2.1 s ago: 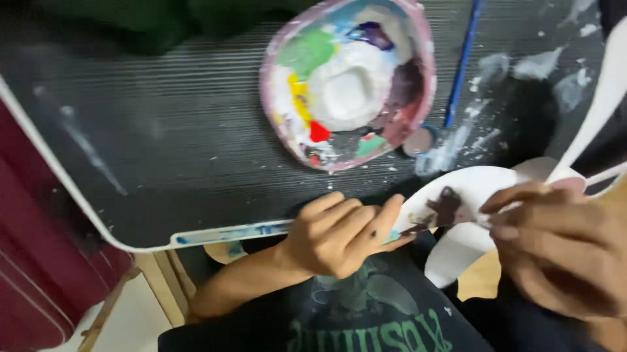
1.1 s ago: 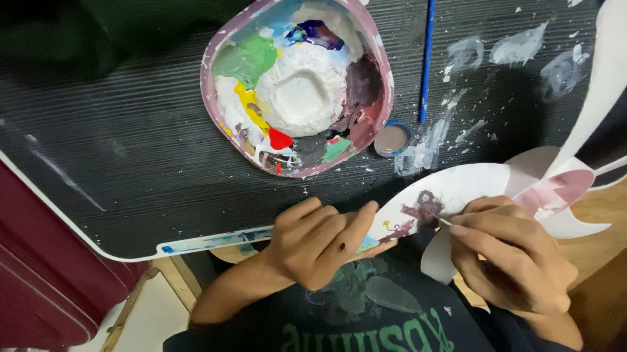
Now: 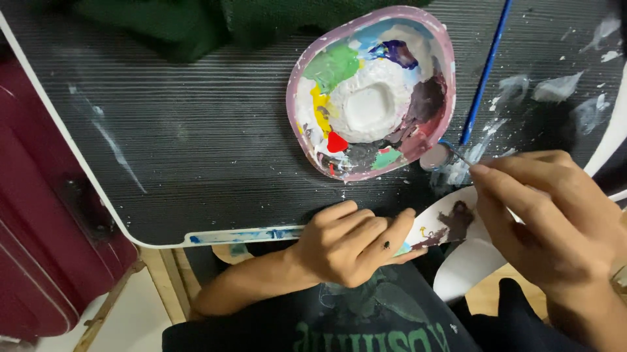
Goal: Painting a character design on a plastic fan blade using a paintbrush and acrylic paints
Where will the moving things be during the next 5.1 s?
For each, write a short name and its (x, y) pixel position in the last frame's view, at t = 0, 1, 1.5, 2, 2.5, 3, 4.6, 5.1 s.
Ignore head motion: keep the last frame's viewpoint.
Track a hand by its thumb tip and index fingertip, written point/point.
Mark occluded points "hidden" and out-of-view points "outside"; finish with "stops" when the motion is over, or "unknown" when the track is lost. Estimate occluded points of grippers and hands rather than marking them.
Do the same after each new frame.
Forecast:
white plastic fan blade assembly: (472, 210) (545, 193) (544, 194) (544, 196) (543, 197) (537, 196) stops
small thin detail paintbrush: (462, 158) (475, 230) (477, 233) (480, 242) (474, 248) (467, 240) (465, 242) (463, 248)
right hand: (482, 178)/(476, 167) (482, 248)/(490, 238) (483, 252)/(488, 240) (488, 259)/(493, 252) (484, 260)/(496, 261) (477, 262)/(481, 247) (474, 257)/(482, 251) (473, 265)/(481, 258)

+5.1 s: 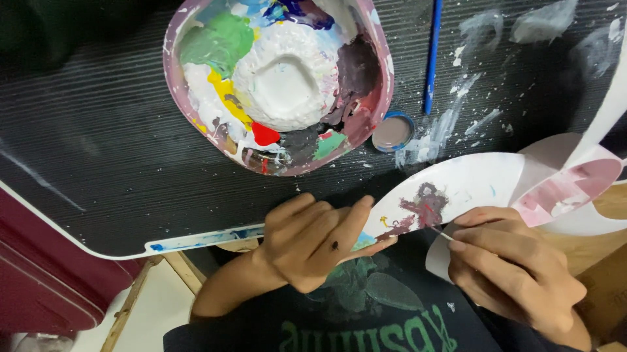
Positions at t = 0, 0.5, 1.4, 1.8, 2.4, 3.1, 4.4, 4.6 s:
small thin detail paintbrush: (444, 235) (449, 236) (442, 236) (439, 243) (445, 232) (445, 242) (453, 245) (458, 229)
right hand: (456, 254)/(465, 245) (490, 260)/(489, 254) (458, 264)/(459, 248) (452, 280)/(459, 257) (478, 263)/(460, 239) (448, 263)/(461, 251) (453, 255)/(464, 254) (471, 252)/(481, 241)

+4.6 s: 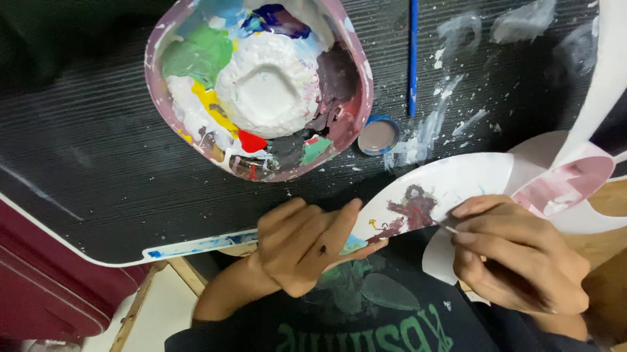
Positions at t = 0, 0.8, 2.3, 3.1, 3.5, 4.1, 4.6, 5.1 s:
white plastic fan blade assembly: (509, 173) (504, 169) (504, 169) (510, 174) (517, 189) (378, 240) (347, 267) (460, 218)
small thin detail paintbrush: (449, 229) (444, 223) (447, 227) (469, 236) (452, 244) (368, 220) (206, 176) (480, 241)
left hand: (390, 240)/(358, 206) (388, 240)/(356, 205) (384, 241)/(354, 203) (375, 246)/(347, 218) (367, 244)/(353, 220) (355, 249)/(347, 221) (311, 251)/(331, 238) (349, 257)/(343, 226)
right hand: (462, 252)/(471, 241) (447, 230)/(458, 232) (456, 228)/(467, 233) (482, 254)/(476, 247) (456, 255)/(469, 256) (402, 266)/(390, 241) (233, 198)/(215, 182) (494, 254)/(480, 246)

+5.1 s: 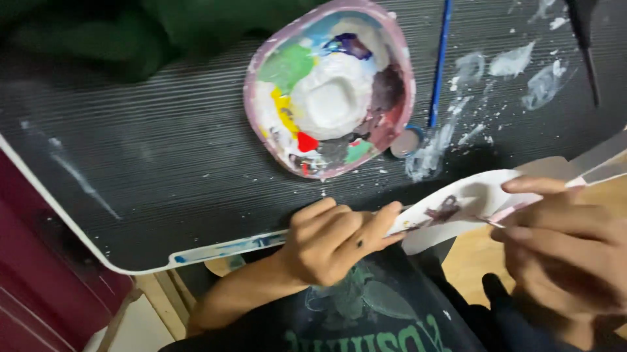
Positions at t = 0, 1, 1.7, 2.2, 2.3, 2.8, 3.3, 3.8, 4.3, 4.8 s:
white plastic fan blade assembly: (500, 188) (539, 180) (537, 180) stops
small thin detail paintbrush: (493, 224) (474, 216) (472, 221) (470, 222) (471, 225) (463, 229) (458, 225) (459, 231) (450, 233) (470, 221)
left hand: (400, 235)/(396, 206) (408, 226)/(404, 202) stops
right hand: (506, 232)/(493, 228) (481, 241)/(493, 225) (477, 241)/(489, 235) (472, 238)/(485, 233) (472, 239)/(484, 238) (471, 256)/(477, 240) (469, 259)/(472, 232) (464, 253)/(452, 234) (470, 272)/(464, 243) (468, 241)/(481, 231)

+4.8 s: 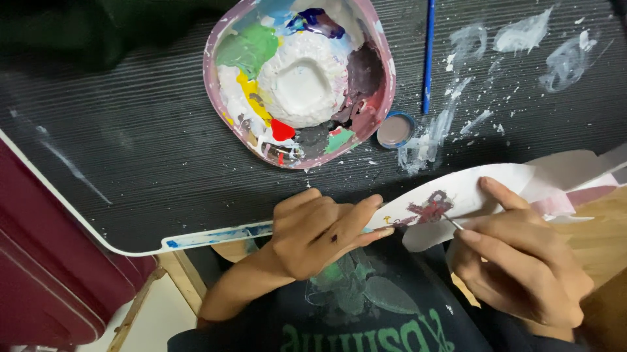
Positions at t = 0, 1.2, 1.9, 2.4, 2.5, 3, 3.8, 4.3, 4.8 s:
white plastic fan blade assembly: (524, 179) (526, 179) (471, 201) (383, 231) (381, 230) (375, 229) (381, 230) (515, 175) (520, 178)
small thin detail paintbrush: (455, 224) (437, 232) (467, 158) (245, 143) (243, 142) (259, 136) (277, 147) (461, 237) (452, 216)
left hand: (388, 226)/(375, 200) (387, 227)/(376, 201) (389, 228)/(375, 204) (354, 234)/(363, 207) (361, 236)/(363, 205) (351, 231)/(356, 207) (352, 236)/(349, 215) (378, 227)/(364, 203) (378, 229)/(368, 203)
right hand: (451, 246)/(466, 236) (444, 262)/(450, 242) (485, 180)/(477, 165) (269, 160)/(263, 147) (259, 161)/(254, 143) (274, 179)/(276, 143) (293, 174)/(294, 157) (470, 240)/(470, 247) (454, 234)/(469, 235)

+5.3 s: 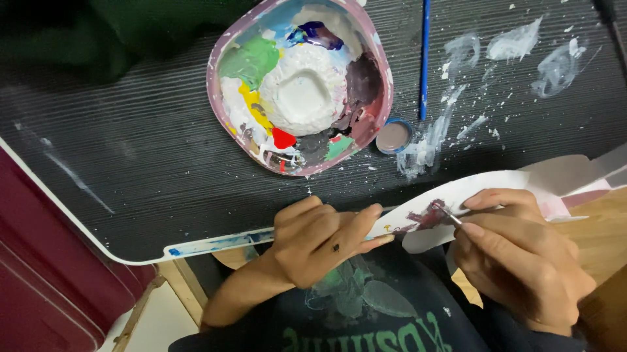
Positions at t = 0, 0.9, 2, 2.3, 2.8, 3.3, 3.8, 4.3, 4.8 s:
small thin detail paintbrush: (453, 217) (464, 224) (453, 226) (459, 225) (445, 228) (439, 238) (471, 232) (459, 220) (453, 222)
right hand: (457, 227)/(469, 227) (462, 245)/(480, 238) (459, 244)/(470, 236) (456, 245)/(472, 244) (446, 255)/(462, 234) (450, 275)/(460, 249) (478, 265)/(491, 242) (470, 232)/(475, 228) (464, 242)/(466, 230)

